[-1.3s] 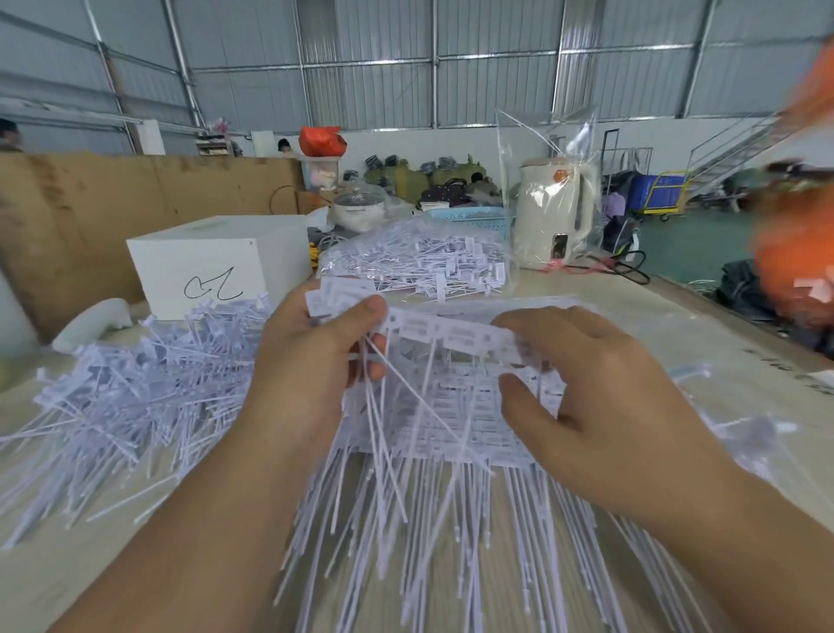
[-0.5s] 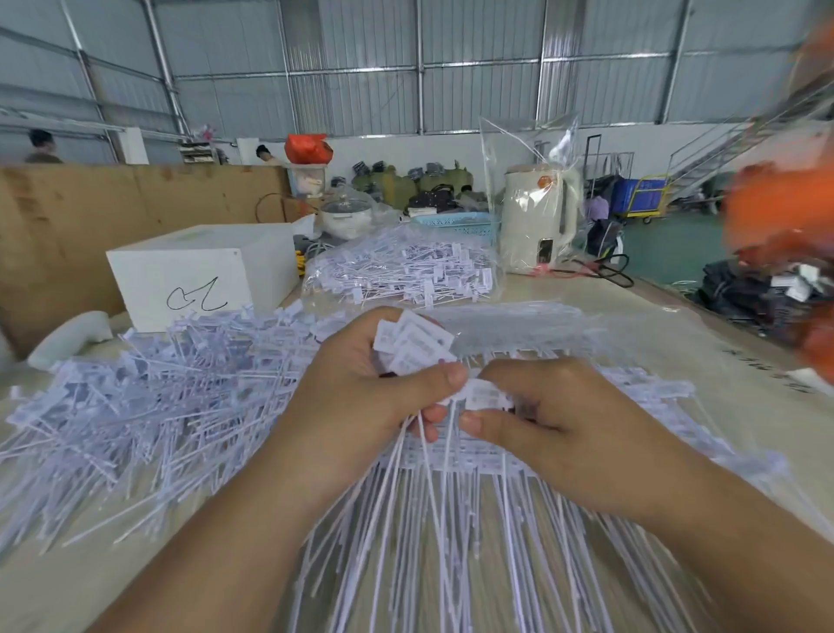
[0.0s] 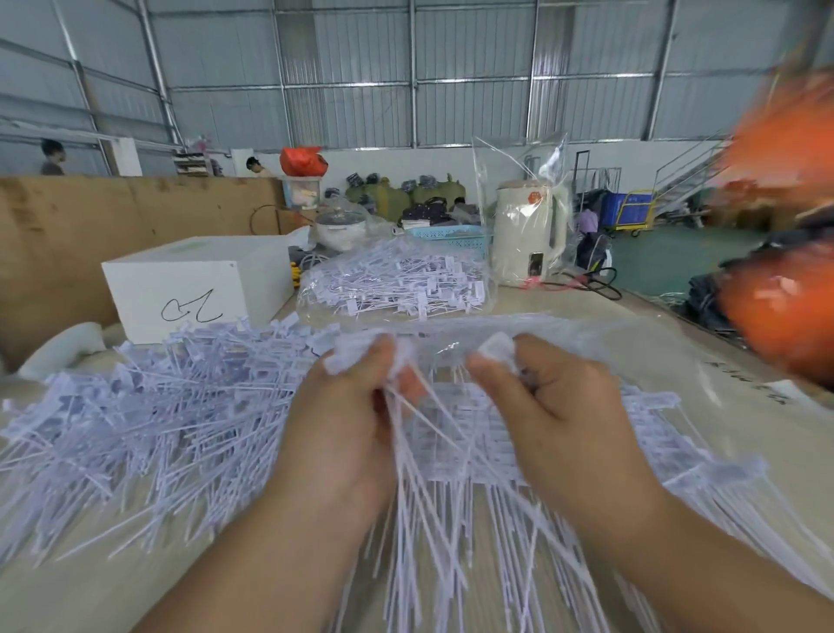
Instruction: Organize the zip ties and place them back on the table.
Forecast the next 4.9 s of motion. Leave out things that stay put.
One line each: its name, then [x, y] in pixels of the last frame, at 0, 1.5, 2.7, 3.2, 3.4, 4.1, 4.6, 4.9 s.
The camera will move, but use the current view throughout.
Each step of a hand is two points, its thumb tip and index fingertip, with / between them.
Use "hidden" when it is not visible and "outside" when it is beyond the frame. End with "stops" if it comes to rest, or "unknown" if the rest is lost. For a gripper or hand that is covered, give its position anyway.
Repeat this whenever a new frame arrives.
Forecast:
bunch of white zip ties: [397, 385] [435, 388] [430, 392] [415, 400] [431, 391] [448, 394] [454, 397] [461, 396]
left hand: [394, 339]/[398, 343] [485, 391]/[452, 349] [469, 393]/[447, 352] [435, 379]/[420, 352] [457, 385]/[443, 351] [440, 369]/[459, 365] [465, 373]/[458, 324] [482, 414]/[467, 323]
right hand: [471, 352]/[509, 407] [444, 425]/[430, 361] [440, 428]/[423, 383] [524, 313]/[525, 365] [467, 391]/[455, 366] [439, 391]/[428, 397] [443, 394]/[434, 369] [451, 391]/[445, 364]

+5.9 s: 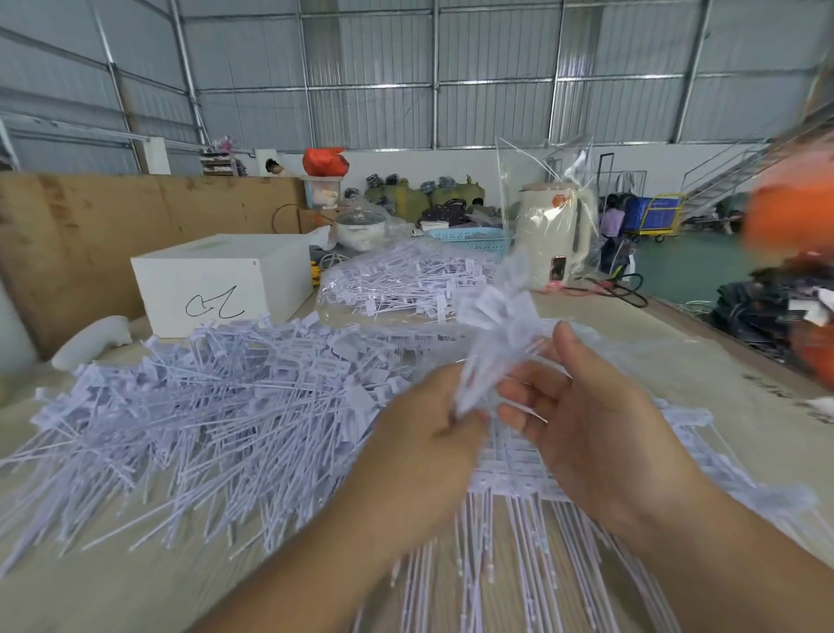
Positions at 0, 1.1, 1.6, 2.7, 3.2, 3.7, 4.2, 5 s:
bunch of white zip ties: [487, 355] [374, 360] hidden hidden hidden hidden hidden hidden
bunch of white zip ties: hidden hidden [458, 492] [479, 412] [477, 402] [462, 440] [460, 453] [455, 456]
left hand: [480, 404]/[506, 381] [388, 390]/[386, 357] [435, 405]/[446, 380] [474, 368]/[447, 403] [442, 383]/[419, 392] [440, 416]/[427, 404] [462, 419]/[454, 419] [458, 419]/[446, 462]
right hand: [553, 333]/[508, 348] [486, 478]/[458, 447] [493, 495]/[479, 469] [526, 442]/[508, 432] [518, 416]/[527, 441] [534, 454]/[462, 421] [426, 472]/[436, 467] [450, 462]/[474, 461]

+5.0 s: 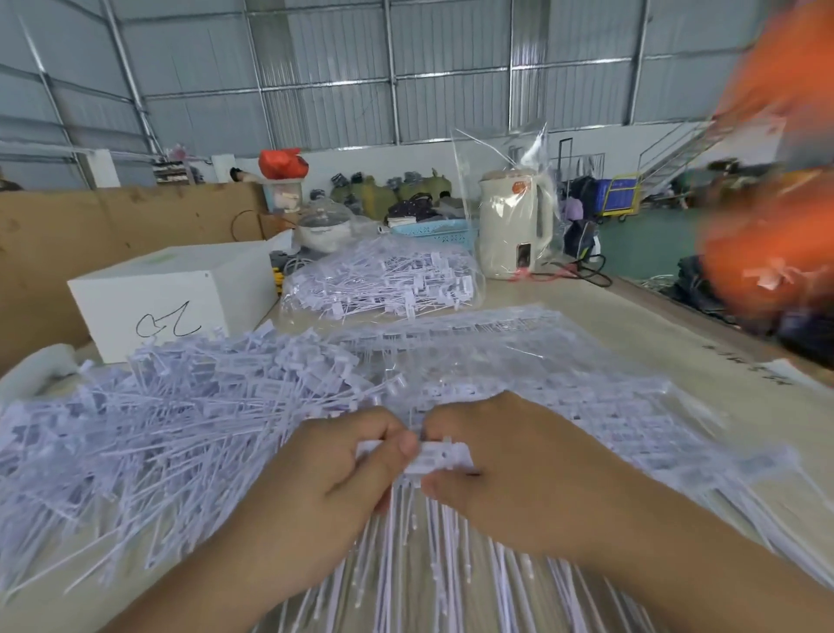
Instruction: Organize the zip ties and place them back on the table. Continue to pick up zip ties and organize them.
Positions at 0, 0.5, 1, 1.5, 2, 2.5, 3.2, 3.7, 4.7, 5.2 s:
bunch of white zip ties: [420, 461] [410, 427] [396, 419] [413, 452] [411, 426] [410, 444] [417, 448] [404, 437] [400, 444] [399, 438]
left hand: [418, 423]/[410, 468] [384, 388]/[409, 415] [347, 375]/[376, 396] [441, 436]/[434, 442] [407, 399]/[414, 429] [407, 408]/[424, 406] [412, 422]/[441, 423] [444, 442]/[434, 412] [446, 451]/[426, 409] [416, 420]/[418, 398]
right hand: [417, 466]/[442, 462] [418, 417]/[467, 453] [418, 408]/[479, 461] [396, 455]/[409, 483] [414, 413]/[412, 466] [410, 463]/[411, 428] [404, 473]/[407, 392] [409, 441]/[445, 472] [400, 474]/[420, 444] [438, 451]/[495, 463]

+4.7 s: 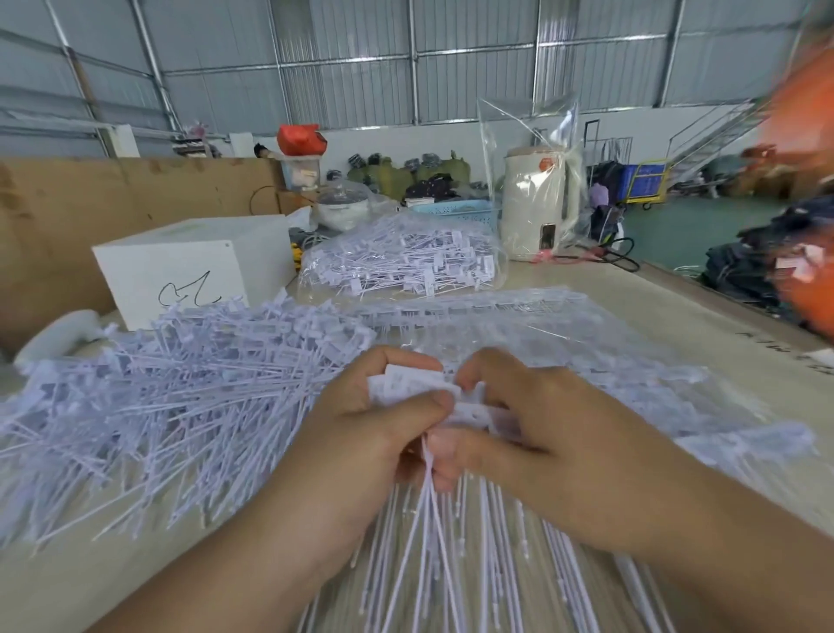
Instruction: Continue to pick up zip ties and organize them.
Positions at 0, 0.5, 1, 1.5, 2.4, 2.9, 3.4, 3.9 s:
bunch of white zip ties: [430, 411] [430, 404] [424, 391] [368, 375] [426, 411] [427, 401] [368, 375] [430, 413]
left hand: [478, 419]/[457, 377] [449, 386]/[450, 364] [436, 365]/[443, 346] [386, 341]/[385, 331] [458, 404]/[456, 377] [446, 388]/[444, 362] [381, 345]/[378, 325] [475, 402]/[478, 383]
right hand: [432, 439]/[450, 413] [471, 418]/[527, 436] [448, 390]/[532, 423] [485, 353]/[539, 403] [471, 423]/[535, 442] [470, 421]/[534, 430] [531, 300]/[605, 365] [456, 427]/[439, 349]

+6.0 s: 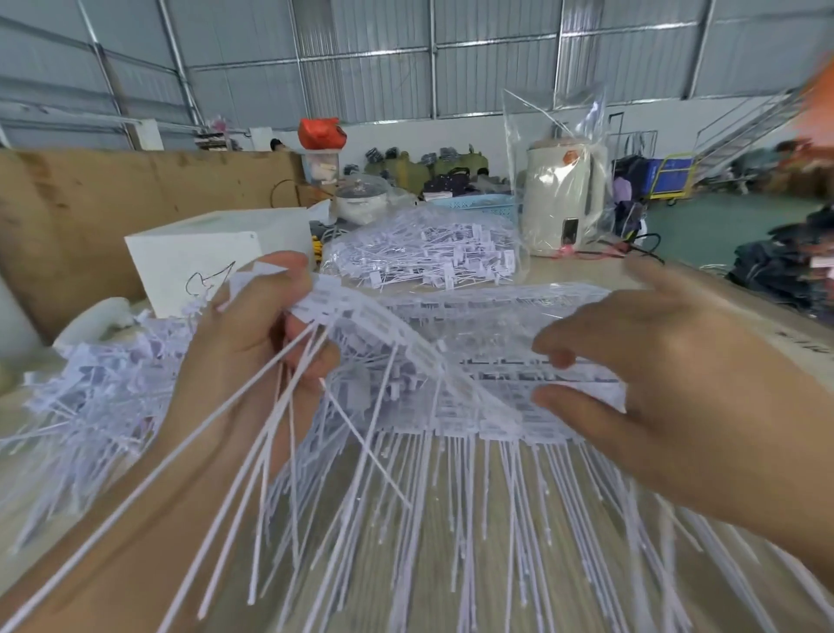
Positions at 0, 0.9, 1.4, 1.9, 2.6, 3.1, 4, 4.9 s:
bunch of white zip ties: [326, 333] [413, 391] [442, 423] [444, 427] [442, 420] [448, 410] [449, 401] [449, 388]
pair of white zip ties: hidden [523, 586] [523, 586] [499, 530] [483, 474] [505, 495] stops
left hand: [310, 280]/[303, 270] [457, 363]/[458, 350] [476, 417]/[470, 397] [477, 427]/[478, 408] [482, 419]/[477, 402] [472, 385]/[487, 366] [468, 331]/[487, 367] [485, 367]/[497, 360]
right hand: [527, 395]/[533, 371] [457, 420]/[465, 463] [455, 468]/[459, 481] [463, 517]/[474, 507] [501, 473]/[462, 453] [464, 434]/[507, 459] [467, 398]/[450, 332] [463, 395]/[462, 434]

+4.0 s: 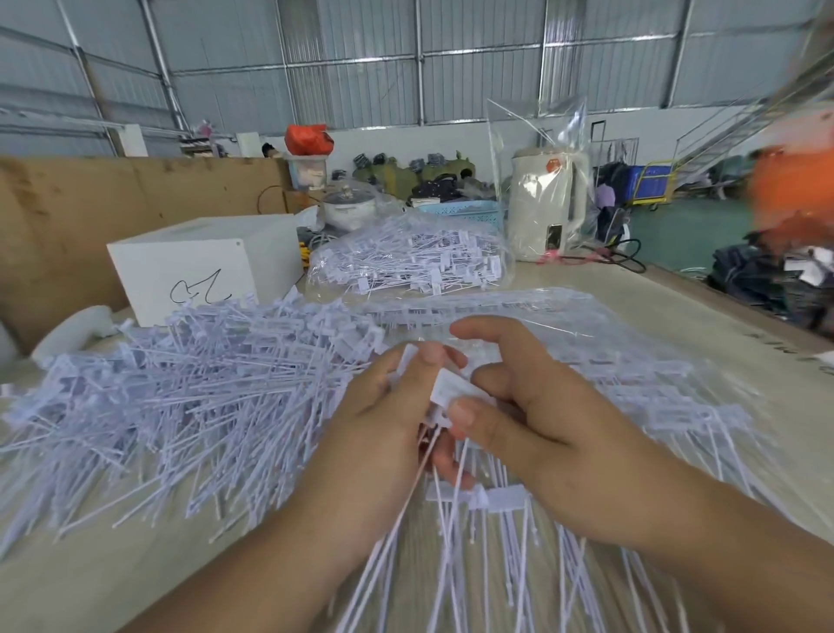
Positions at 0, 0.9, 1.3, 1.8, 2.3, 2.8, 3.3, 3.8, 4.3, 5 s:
bunch of white zip ties: [437, 407] [437, 395] [425, 394] [344, 372] [444, 394] [398, 381] [445, 412] [434, 397] [455, 407] [377, 375]
left hand: [454, 339]/[474, 373] [471, 373]/[483, 367] [460, 365]/[473, 374] [364, 318]/[375, 326] [480, 382]/[497, 370] [431, 346]/[431, 338] [470, 369]/[481, 366] [476, 374]/[471, 362] [504, 372]/[502, 360] [407, 373]/[413, 336]
right hand: [454, 405]/[437, 340] [451, 402]/[450, 440] [442, 408]/[431, 427] [511, 347]/[551, 378] [437, 428]/[434, 362] [474, 359]/[521, 406] [446, 423]/[443, 324] [465, 382]/[507, 429] [484, 352]/[486, 349] [469, 507]/[491, 499]

